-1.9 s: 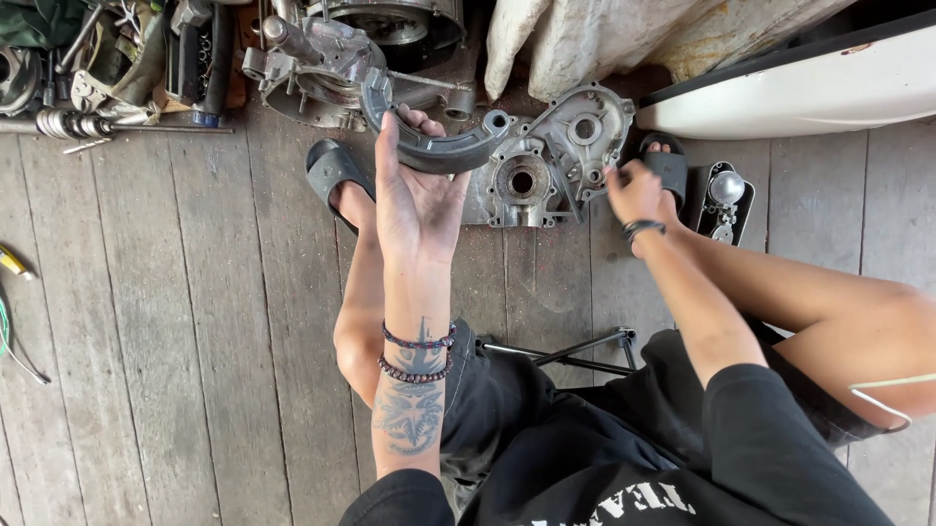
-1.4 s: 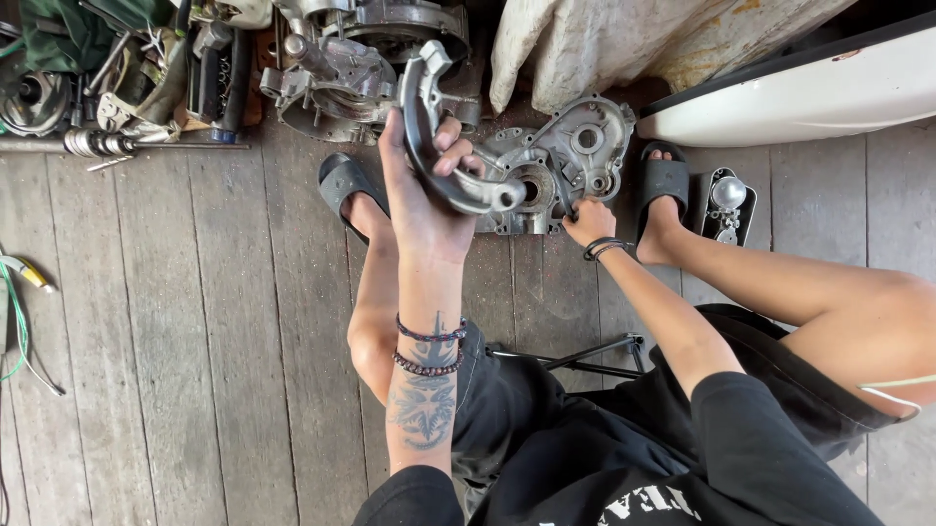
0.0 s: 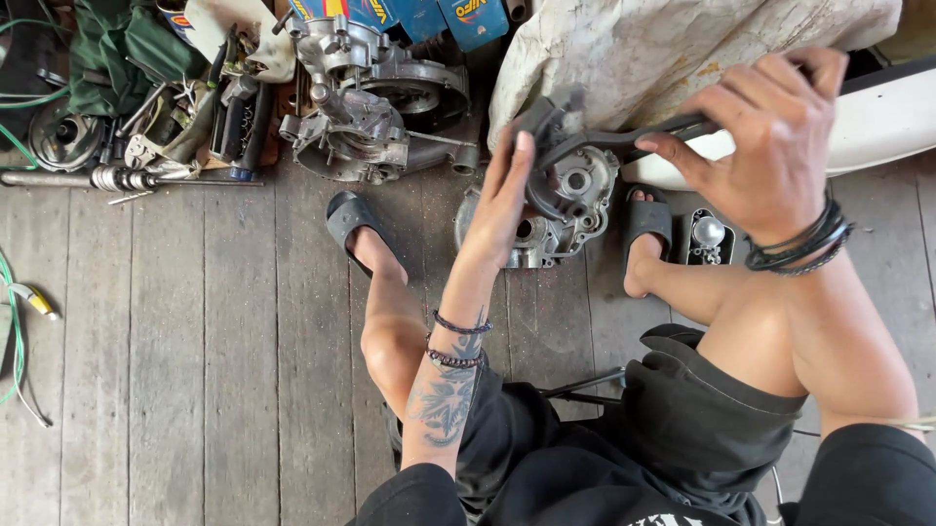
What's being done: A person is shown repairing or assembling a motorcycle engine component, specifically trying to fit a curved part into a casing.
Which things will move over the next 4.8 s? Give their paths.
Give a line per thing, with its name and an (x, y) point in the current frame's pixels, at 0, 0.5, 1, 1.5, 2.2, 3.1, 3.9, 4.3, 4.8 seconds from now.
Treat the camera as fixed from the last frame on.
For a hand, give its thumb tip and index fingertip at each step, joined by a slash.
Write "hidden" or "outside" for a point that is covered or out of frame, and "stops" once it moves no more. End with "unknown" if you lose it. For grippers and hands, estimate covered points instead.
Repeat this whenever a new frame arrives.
curved metal brake shoe: (532, 164) (562, 165) (532, 170) (496, 166) (500, 163) (472, 162) (492, 171) (453, 163) (444, 169)
black-handled wire brush: (643, 136) (697, 131) (806, 93) (655, 177) (632, 162) (557, 222) (588, 254) (659, 198) (603, 234)
left hand: (525, 143)/(536, 116) (556, 161)/(567, 128) (509, 135)/(541, 121) (462, 129)/(502, 115) (470, 135)/(507, 109) (440, 131)/(487, 113) (466, 129)/(497, 113) (433, 132)/(445, 128) (434, 134)/(454, 133)
right hand: (633, 125)/(690, 117) (642, 139)/(700, 126) (757, 102)/(807, 89) (622, 183)/(621, 189) (635, 183)/(612, 161) (570, 246)/(560, 218) (593, 253)/(569, 238) (649, 218)/(631, 184) (618, 233)/(593, 227)

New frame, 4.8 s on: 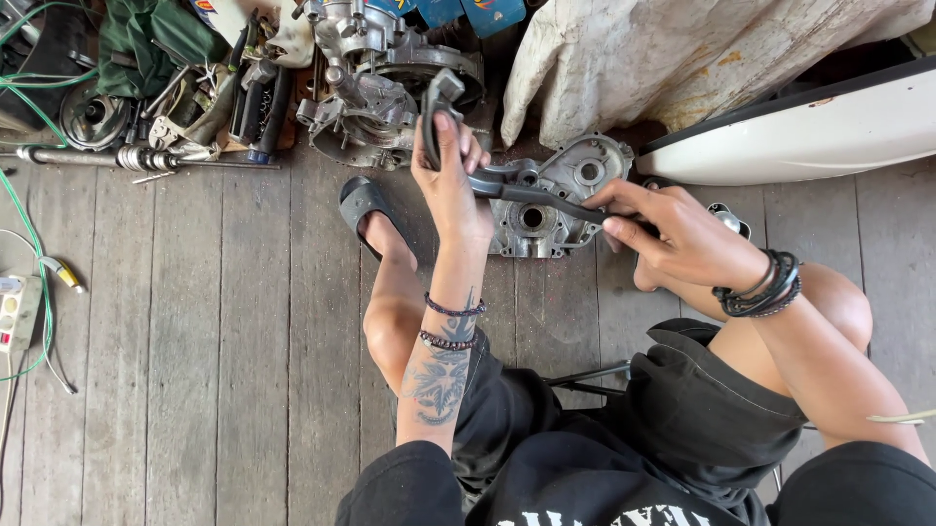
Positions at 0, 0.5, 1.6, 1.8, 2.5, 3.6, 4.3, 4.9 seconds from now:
curved metal brake shoe: (446, 153) (435, 152) (500, 152) (497, 154) (487, 192) (489, 198) (479, 194) (500, 184)
black-handled wire brush: (578, 210) (588, 209) (682, 157) (670, 168) (667, 173) (664, 157) (619, 205) (638, 193)
left hand: (436, 118)/(457, 118) (430, 122)/(451, 126) (453, 127)/(497, 104) (454, 136)/(495, 102) (471, 150)/(481, 177) (465, 151)/(478, 184) (431, 126)/(455, 169) (480, 122)/(493, 167)
right hand: (618, 221)/(593, 216) (624, 226)/(596, 211) (633, 169)/(674, 162) (630, 178)/(669, 169) (615, 183)/(657, 174) (632, 163)/(669, 169) (595, 206)/(619, 224) (613, 192)/(630, 203)

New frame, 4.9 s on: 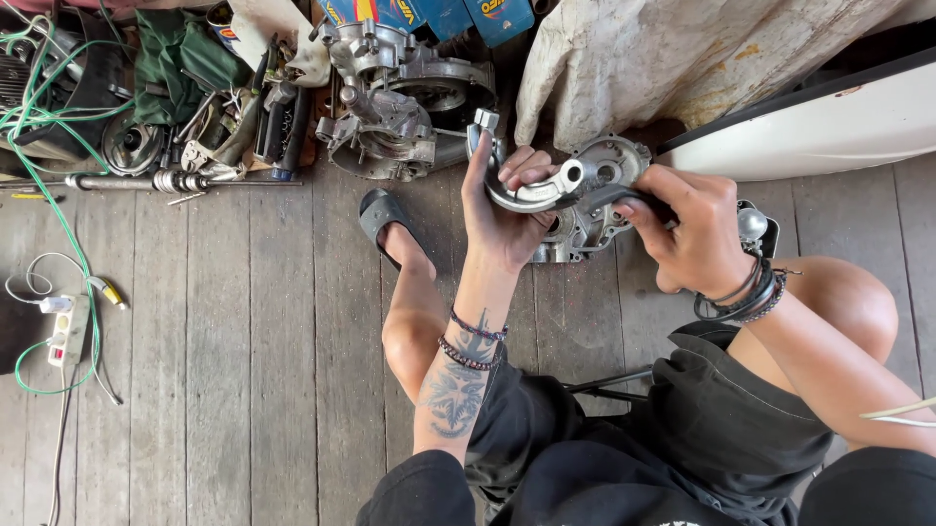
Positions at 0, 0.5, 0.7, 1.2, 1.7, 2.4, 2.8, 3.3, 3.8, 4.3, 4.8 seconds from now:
curved metal brake shoe: (505, 194) (499, 200) (505, 206) (475, 197) (563, 207) (559, 210) (564, 207) (565, 197) stops
black-handled wire brush: (643, 202) (616, 222) (644, 200) (619, 225) (665, 196) (668, 195) (661, 181) (638, 198) (648, 202) (653, 193) (655, 188)
left hand: (482, 133)/(496, 177) (474, 134)/(490, 181) (480, 135)/(495, 183) (422, 144)/(478, 183) (613, 206)/(573, 188) (603, 210)/(572, 195) (612, 210)/(572, 187) (599, 203)/(567, 176) (607, 203)/(572, 181) (604, 206)/(567, 187) (601, 207)/(569, 185)
right hand: (617, 201)/(635, 211) (603, 219)/(629, 226) (618, 206)/(642, 218) (600, 222)/(623, 228) (642, 202)/(649, 198) (649, 200)/(651, 199) (646, 180)/(641, 175) (621, 194)/(613, 186) (623, 201)/(622, 201) (635, 191)/(639, 198) (633, 187)/(637, 177)

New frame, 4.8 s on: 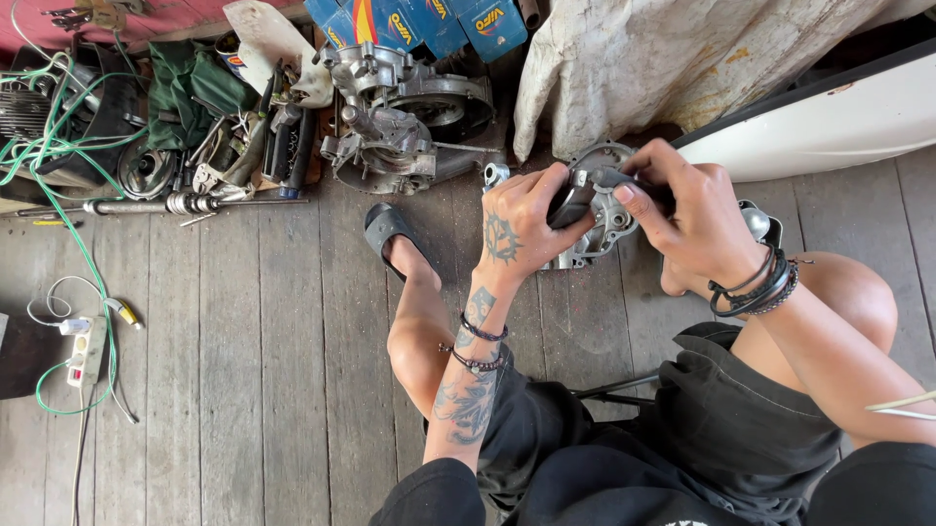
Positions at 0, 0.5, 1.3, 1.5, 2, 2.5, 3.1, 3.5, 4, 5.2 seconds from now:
black-handled wire brush: (646, 188) (636, 205) (645, 200) (625, 219) (641, 211) (643, 206) (627, 217) (638, 203) (625, 216) (640, 207)
right hand: (625, 188)/(629, 179) (617, 205)/(622, 184) (622, 200)/(634, 185) (610, 215)/(622, 207) (615, 209)/(628, 201) (622, 200)/(633, 191) (613, 208)/(624, 201) (616, 199)/(629, 189) (611, 212)/(620, 203) (615, 208)/(629, 196)

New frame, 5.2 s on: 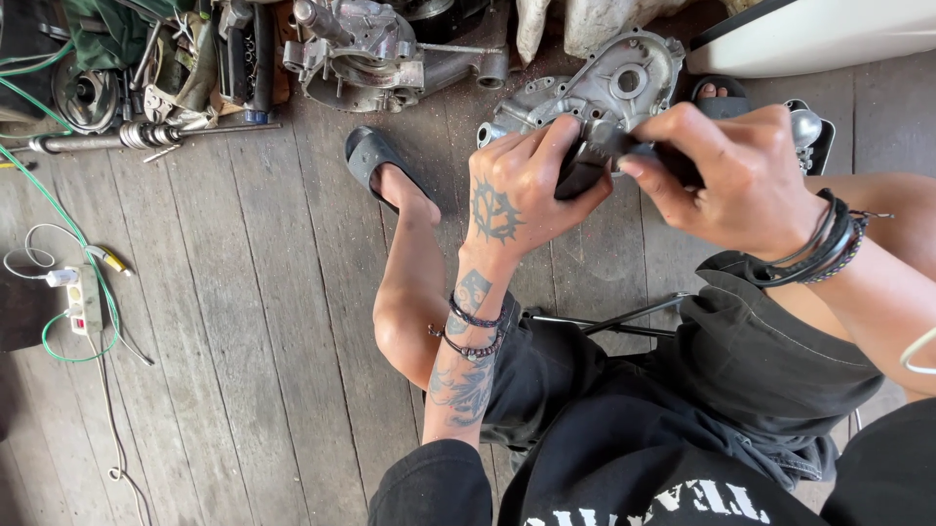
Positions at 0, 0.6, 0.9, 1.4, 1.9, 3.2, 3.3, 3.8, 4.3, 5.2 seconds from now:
black-handled wire brush: (663, 152) (647, 168) (645, 170) (669, 154) (643, 173) (669, 156) (646, 171) (655, 165) (675, 156) (647, 175)
right hand: (629, 154)/(648, 139) (624, 161)/(645, 151) (622, 164)/(643, 152) (631, 152)/(654, 139) (621, 169)/(639, 157) (631, 155)/(656, 140) (624, 166)/(647, 152) (628, 160)/(649, 147) (638, 153)/(661, 139) (628, 171)/(645, 156)

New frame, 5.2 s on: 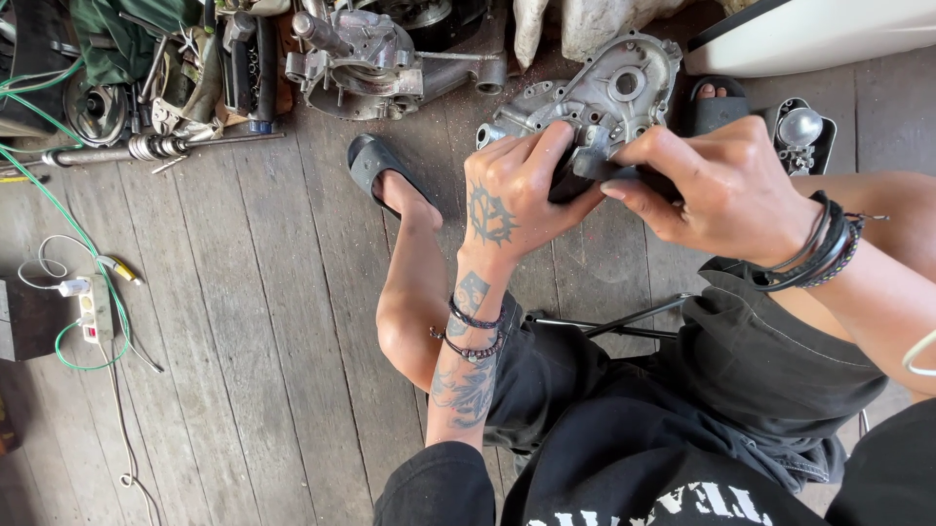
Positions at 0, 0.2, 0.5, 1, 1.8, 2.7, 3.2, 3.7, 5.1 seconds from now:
curved metal brake shoe: (566, 175) (572, 176) (570, 174) (571, 176) (552, 181) (529, 183) (588, 176) (575, 148) (566, 164)
black-handled wire brush: (638, 174) (671, 148) (662, 155) (660, 153) (676, 129) (668, 156) (703, 129) (691, 123) (703, 133)
left hand: (601, 170)/(565, 150) (594, 167)/(567, 146) (596, 169)/(568, 148) (594, 173)/(567, 148) (590, 172)/(557, 139) (495, 106)/(532, 96) (628, 179)/(606, 127) (593, 148)/(586, 121) (622, 169)/(572, 122)
right hand: (619, 171)/(635, 155) (629, 150)/(650, 133) (626, 154)/(646, 137) (624, 153)/(644, 138) (642, 124)/(661, 102) (609, 211)/(604, 161) (641, 151)/(629, 128) (635, 144)/(646, 69) (637, 138)/(669, 103)

